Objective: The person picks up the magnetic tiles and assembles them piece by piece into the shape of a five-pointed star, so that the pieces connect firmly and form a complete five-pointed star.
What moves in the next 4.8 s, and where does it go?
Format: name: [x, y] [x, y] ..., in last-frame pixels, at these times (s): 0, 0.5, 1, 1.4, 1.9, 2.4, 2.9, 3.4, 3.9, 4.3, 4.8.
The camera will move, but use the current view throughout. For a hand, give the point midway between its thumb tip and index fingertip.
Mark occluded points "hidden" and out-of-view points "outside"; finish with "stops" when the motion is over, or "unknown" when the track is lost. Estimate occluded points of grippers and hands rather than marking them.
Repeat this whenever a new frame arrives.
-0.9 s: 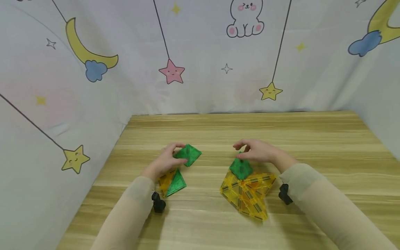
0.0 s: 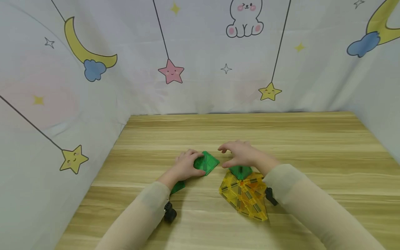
green magnetic tile unit: [206, 163] [205, 163] [205, 163] [205, 163] [204, 163] [206, 161] [210, 166] [214, 168] [218, 172] [221, 174] [223, 178]
left hand: [202, 162] [199, 160] [196, 160] [197, 159] [197, 158] [198, 151] [201, 155] [204, 159] [207, 161] [209, 163] [211, 169]
right hand: [216, 157] [209, 159] [209, 159] [207, 159] [205, 155] [207, 150] [211, 151] [213, 155] [215, 160] [214, 164] [217, 168]

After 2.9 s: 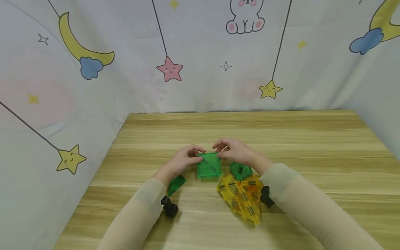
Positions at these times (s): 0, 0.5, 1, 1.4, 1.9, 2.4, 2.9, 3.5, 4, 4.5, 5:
green magnetic tile unit: [209, 165] [214, 168] [218, 172] [221, 174] [224, 178] [224, 179] stops
yellow-and-green magnetic tile unit: [174, 185] [174, 185] [174, 185] [174, 185] [174, 185] [174, 185] [174, 185] [174, 185] [173, 184] [173, 182] [188, 182]
left hand: [201, 154] [204, 158] [207, 161] [209, 163] [211, 168] [211, 169] [211, 168] [195, 164] [177, 172] [166, 178] [180, 178]
right hand: [211, 150] [213, 155] [214, 159] [214, 163] [216, 167] [217, 168] [216, 168] [207, 166] [203, 166] [201, 169] [199, 172]

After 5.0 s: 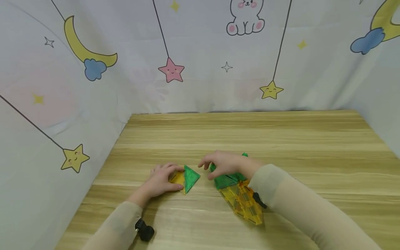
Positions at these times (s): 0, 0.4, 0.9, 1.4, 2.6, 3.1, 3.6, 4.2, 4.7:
yellow and green magnetic tile star assembly: [240, 190] [240, 190] [240, 190] [243, 190] [250, 188] [245, 185] stops
green magnetic tile unit: [225, 180] [225, 180] [225, 180] [229, 179] [235, 170] [234, 166] stops
yellow-and-green magnetic tile unit: [186, 179] [193, 181] [194, 182] [192, 182] [191, 185] stops
right hand: [199, 172] [197, 176] [198, 175] [207, 169] [223, 159] [206, 152] [195, 176] [193, 172] [196, 170]

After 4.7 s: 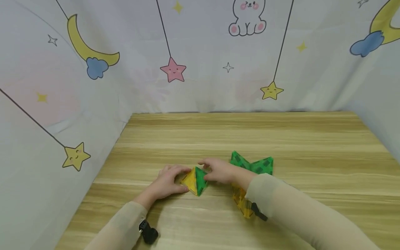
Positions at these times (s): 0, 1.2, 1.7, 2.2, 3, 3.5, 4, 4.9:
yellow and green magnetic tile star assembly: [248, 178] [248, 178] [248, 178] [248, 178] [256, 182] stops
green magnetic tile unit: [239, 161] [239, 161] [239, 161] [239, 161] [244, 164] [244, 164] [243, 164] [246, 167]
yellow-and-green magnetic tile unit: [196, 181] [204, 177] [213, 178] [218, 178] [227, 181] [228, 181] [229, 183] [231, 184]
left hand: [187, 178] [196, 168] [203, 170] [207, 171] [214, 174] [215, 173] [215, 176] [218, 182]
right hand: [197, 169] [205, 160] [209, 160] [218, 153] [228, 156] [228, 155] [228, 155] [230, 158]

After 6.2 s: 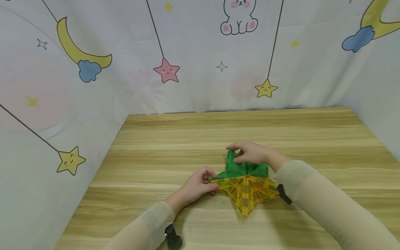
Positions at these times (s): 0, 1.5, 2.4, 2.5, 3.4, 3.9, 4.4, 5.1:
yellow-and-green magnetic tile unit: [226, 183] [226, 183] [221, 175] stops
left hand: [214, 181] [213, 180] [208, 171] [207, 170] [206, 167] stops
right hand: [226, 153] [256, 158] [257, 162] [258, 163] [259, 168] stops

